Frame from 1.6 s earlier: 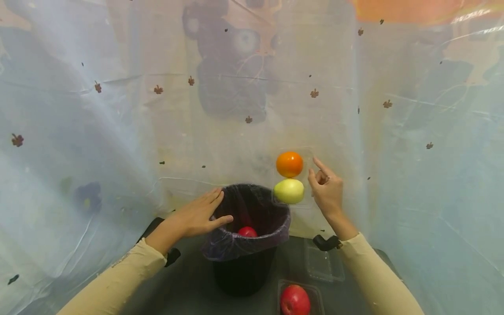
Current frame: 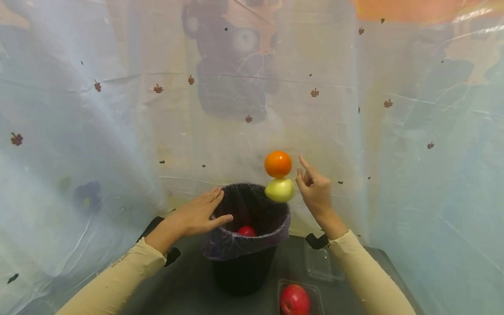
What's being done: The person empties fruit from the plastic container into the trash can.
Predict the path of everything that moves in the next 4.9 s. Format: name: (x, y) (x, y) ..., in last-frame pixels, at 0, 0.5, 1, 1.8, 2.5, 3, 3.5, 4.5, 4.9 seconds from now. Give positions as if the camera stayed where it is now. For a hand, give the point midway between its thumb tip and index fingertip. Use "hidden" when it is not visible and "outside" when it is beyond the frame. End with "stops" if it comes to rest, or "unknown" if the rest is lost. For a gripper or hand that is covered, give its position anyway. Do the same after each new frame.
clear plastic container: (283, 177) (282, 177) (282, 178) (300, 180) (322, 194) (326, 217) (334, 243) (349, 283) (353, 298)
yellow-green pear: (280, 190) (279, 191) (277, 191) (239, 229) stops
right hand: (296, 164) (293, 165) (292, 168) (314, 167) (334, 180) (345, 201) (352, 227) (361, 270) (366, 289)

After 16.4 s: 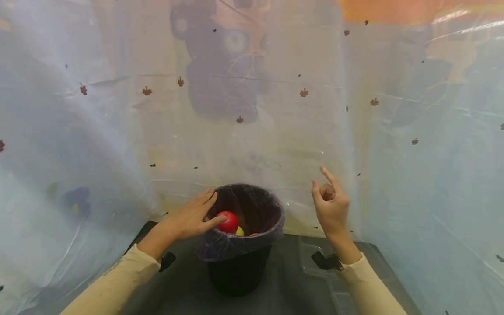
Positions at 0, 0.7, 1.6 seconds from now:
clear plastic container: (303, 188) (315, 212) (309, 272)
right hand: (314, 175) (337, 206) (323, 262)

